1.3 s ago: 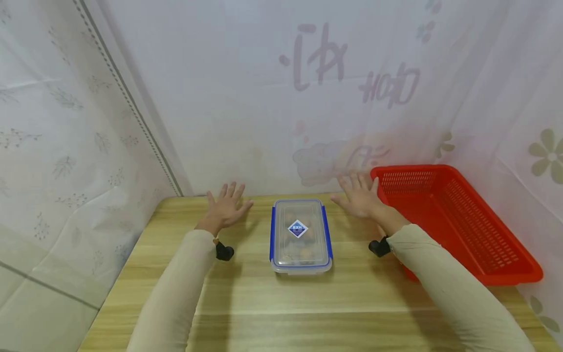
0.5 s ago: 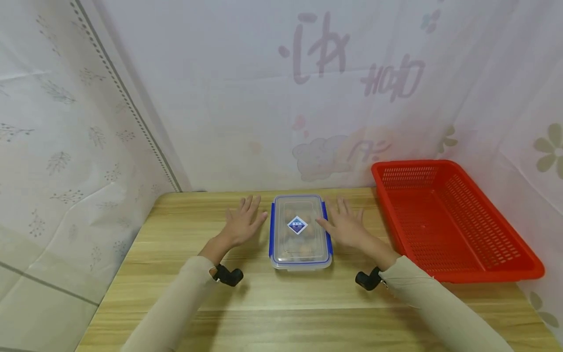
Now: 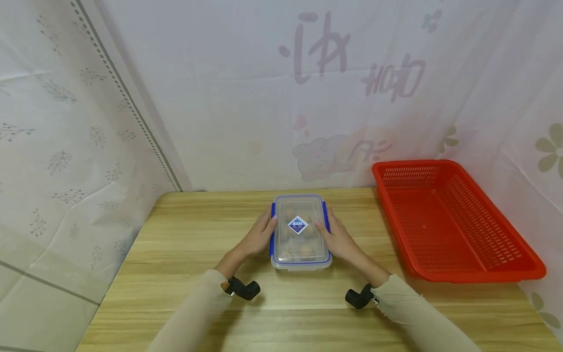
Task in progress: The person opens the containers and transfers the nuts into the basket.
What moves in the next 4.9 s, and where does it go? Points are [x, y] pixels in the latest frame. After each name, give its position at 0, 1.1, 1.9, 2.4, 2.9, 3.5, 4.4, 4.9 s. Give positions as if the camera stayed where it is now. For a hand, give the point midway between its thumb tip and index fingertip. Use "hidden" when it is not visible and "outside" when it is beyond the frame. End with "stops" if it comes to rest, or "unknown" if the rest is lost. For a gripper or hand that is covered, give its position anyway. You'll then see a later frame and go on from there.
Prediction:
left hand: [267, 210] [264, 210] [265, 210] [264, 210] [265, 217] [263, 222] [257, 217] [264, 224]

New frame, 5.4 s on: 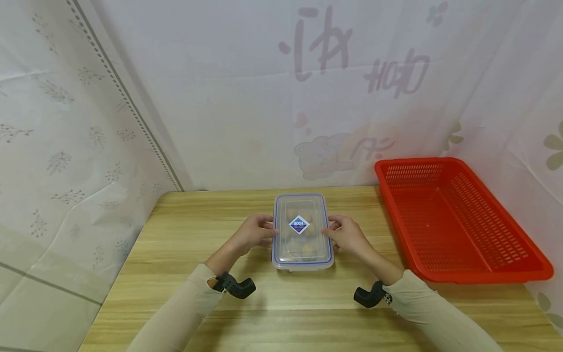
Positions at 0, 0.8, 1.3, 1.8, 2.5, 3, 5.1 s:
clear plastic lid with blue seal: [303, 230] [303, 220] [304, 205] [304, 193] [300, 195] [275, 207] [221, 245]
left hand: [270, 228] [267, 213] [265, 197] [264, 193] [261, 187] [239, 197] [187, 241]
right hand: [319, 226] [320, 213] [323, 194] [325, 192] [323, 184] [298, 195] [240, 240]

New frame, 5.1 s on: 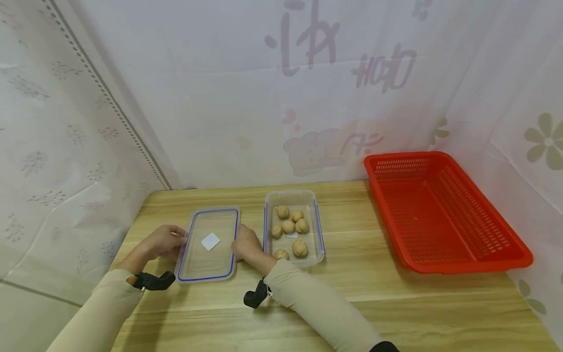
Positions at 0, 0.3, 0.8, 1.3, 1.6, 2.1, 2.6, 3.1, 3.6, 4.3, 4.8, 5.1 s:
left hand: [176, 241] [176, 243] [176, 242] [174, 219] [188, 213] [212, 210] [241, 214] [258, 220] [260, 225] stops
right hand: [230, 238] [230, 240] [226, 244] [220, 226] [227, 217] [259, 206] [277, 199] [279, 199] [275, 205] [271, 211] stops

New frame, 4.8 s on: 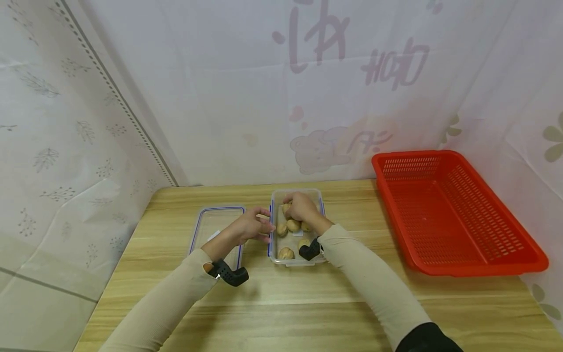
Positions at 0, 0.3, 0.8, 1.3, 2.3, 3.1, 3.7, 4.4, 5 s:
walnut: [288, 209] [286, 206] [288, 200] [292, 196] [347, 168] [402, 158] [397, 176] [391, 184] [390, 183]
right hand: [278, 210] [278, 207] [278, 201] [281, 196] [337, 166] [394, 157] [391, 175] [383, 183] [383, 183]

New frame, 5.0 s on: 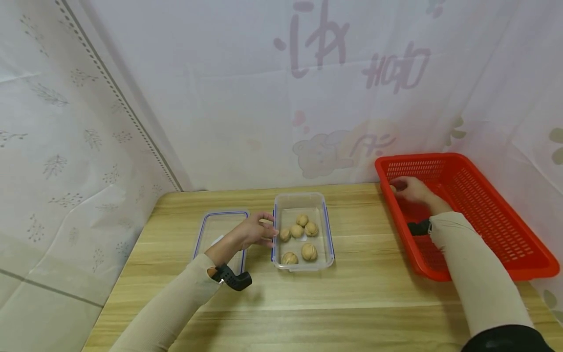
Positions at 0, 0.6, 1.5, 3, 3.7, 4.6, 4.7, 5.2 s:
right hand: [387, 188] [390, 177] [377, 179] [301, 205] [279, 212] [275, 229] [276, 231] [277, 235]

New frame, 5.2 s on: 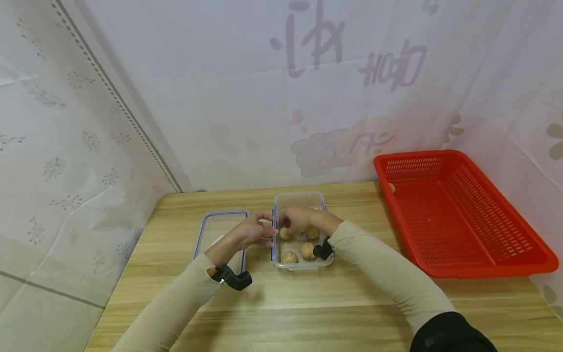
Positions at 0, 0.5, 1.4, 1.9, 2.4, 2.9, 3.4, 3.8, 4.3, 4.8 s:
walnut: [285, 234] [284, 230] [290, 209] [313, 195] [359, 173] [394, 166] [407, 177] [406, 183] [404, 189] [402, 189]
right hand: [276, 234] [276, 231] [280, 211] [304, 197] [348, 173] [386, 164] [398, 174] [400, 182] [399, 186] [398, 187]

